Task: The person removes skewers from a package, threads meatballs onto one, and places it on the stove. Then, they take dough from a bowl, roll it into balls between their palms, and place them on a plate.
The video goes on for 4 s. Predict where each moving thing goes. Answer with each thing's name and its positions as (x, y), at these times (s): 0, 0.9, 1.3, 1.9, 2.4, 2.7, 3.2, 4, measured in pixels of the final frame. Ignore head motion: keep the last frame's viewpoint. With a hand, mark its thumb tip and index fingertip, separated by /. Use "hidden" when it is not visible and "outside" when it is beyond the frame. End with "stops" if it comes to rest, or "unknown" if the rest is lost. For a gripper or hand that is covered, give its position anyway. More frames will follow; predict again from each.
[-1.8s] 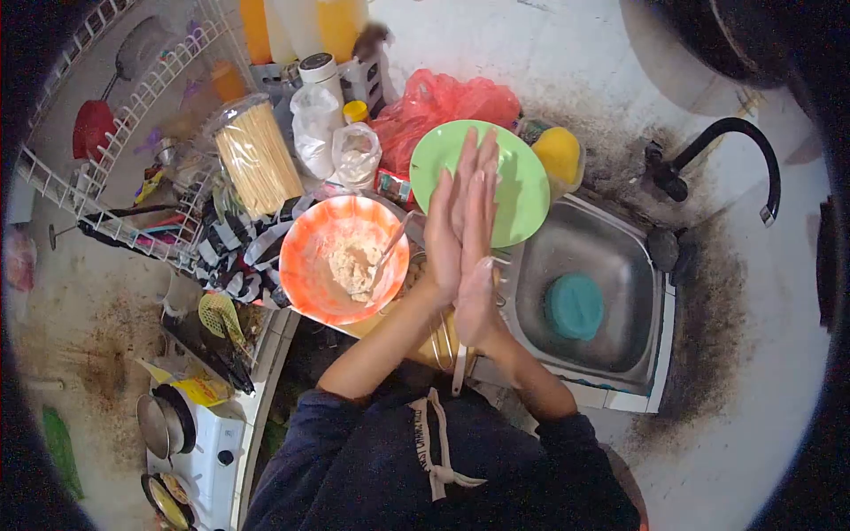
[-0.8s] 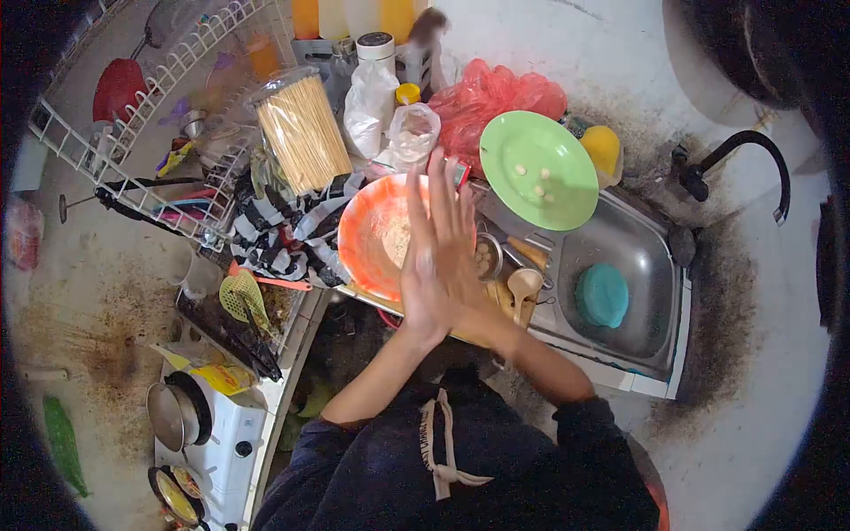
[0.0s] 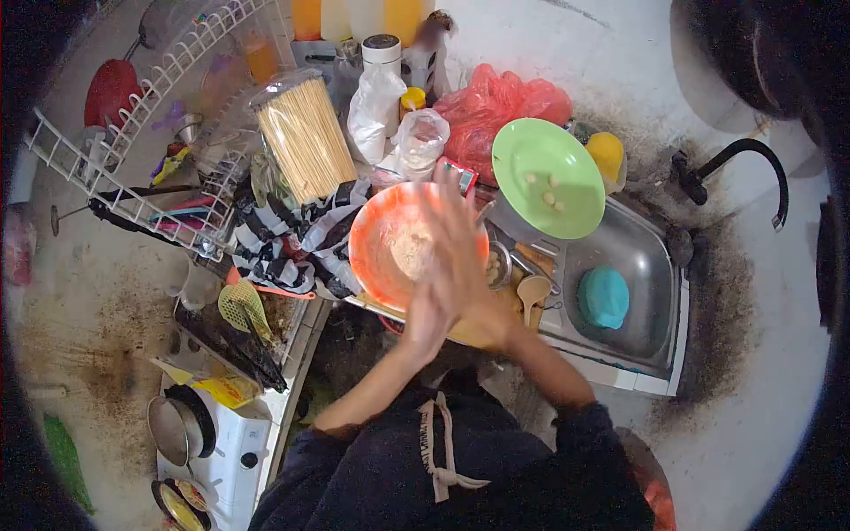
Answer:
small piece of dough: hidden hidden (430, 238) (452, 252) (494, 253) (492, 263) (478, 264) hidden
left hand: (430, 259)/(449, 240) (373, 252)/(376, 224) (424, 258)/(420, 229) (436, 258)/(434, 248) (424, 272)/(430, 262) (461, 234)/(471, 213) (464, 216)/(482, 196) (521, 232)/(538, 201)
right hand: (422, 234)/(425, 178) (434, 242)/(422, 235) (442, 246)/(429, 228) (467, 260)/(458, 246) (504, 255)/(495, 244) (501, 269)/(495, 253) (505, 282)/(507, 245) (539, 277)/(557, 197)

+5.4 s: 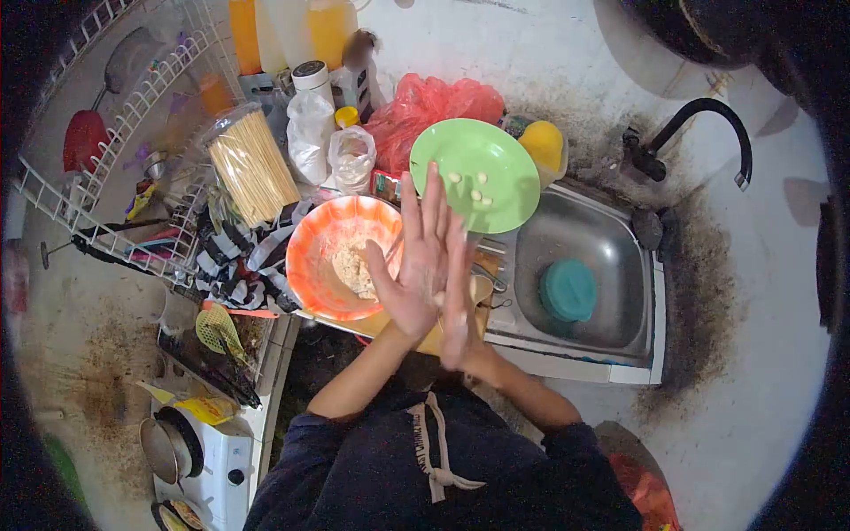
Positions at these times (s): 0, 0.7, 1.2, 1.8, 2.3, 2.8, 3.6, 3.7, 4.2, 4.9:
small piece of dough: hidden hidden hidden hidden hidden hidden (490, 189) (490, 189) (482, 177) (472, 161)
small dough ball: (486, 202) (486, 202) (486, 202) (486, 202) (486, 202) (486, 202) (486, 202) (486, 202) (495, 194) (508, 184)
left hand: (378, 242)/(423, 175) (380, 238)/(436, 186) (374, 232)/(443, 189) (445, 181)/(484, 165) (471, 118)/(488, 113) (463, 113)/(477, 111) (476, 189)/(474, 163) (478, 194)/(480, 173) (489, 200)/(489, 190) (474, 169)/(471, 159)
right hand: (439, 278)/(469, 213) (419, 301)/(460, 213) (411, 318)/(425, 234) (489, 186)/(501, 116) (507, 113)/(510, 81) (487, 121)/(495, 98) (509, 173)/(504, 164) (506, 188)/(500, 174) (509, 194)/(509, 173) (511, 187)/(509, 180)

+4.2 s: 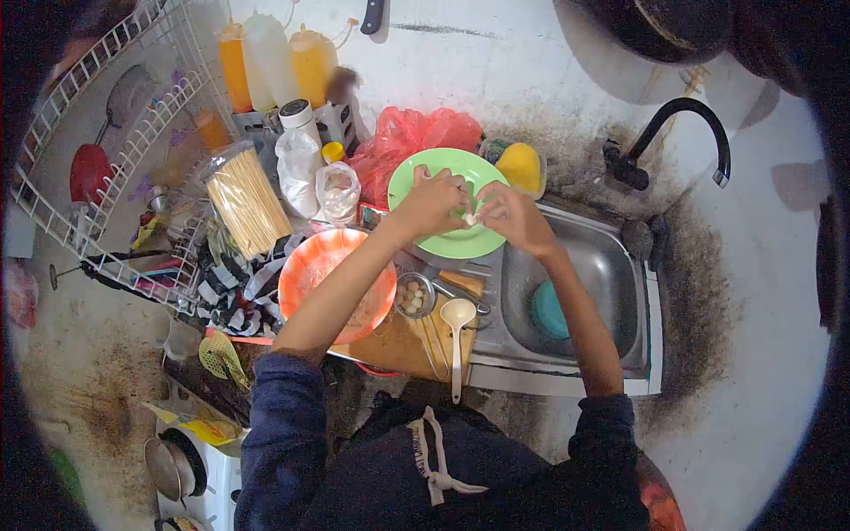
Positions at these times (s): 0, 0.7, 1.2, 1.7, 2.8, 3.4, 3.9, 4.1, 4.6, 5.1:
small piece of dough: (457, 204) (446, 190) stops
left hand: (465, 226)/(465, 216) (448, 197)/(446, 187) (437, 187)/(443, 184) (425, 176)/(433, 168) (336, 286)/(360, 253) (300, 280)/(330, 221) (310, 237)/(325, 211) (317, 255)/(338, 237) (294, 250)/(317, 222) (275, 250)/(306, 215)
right hand: (484, 218)/(482, 198) (485, 212)/(483, 205) (483, 208)/(477, 197) (463, 211)/(460, 191) (334, 286)/(355, 200) (284, 345)/(286, 244) (317, 271)/(328, 226) (308, 236)/(323, 187) (266, 248)/(271, 194) (263, 307)/(237, 257)

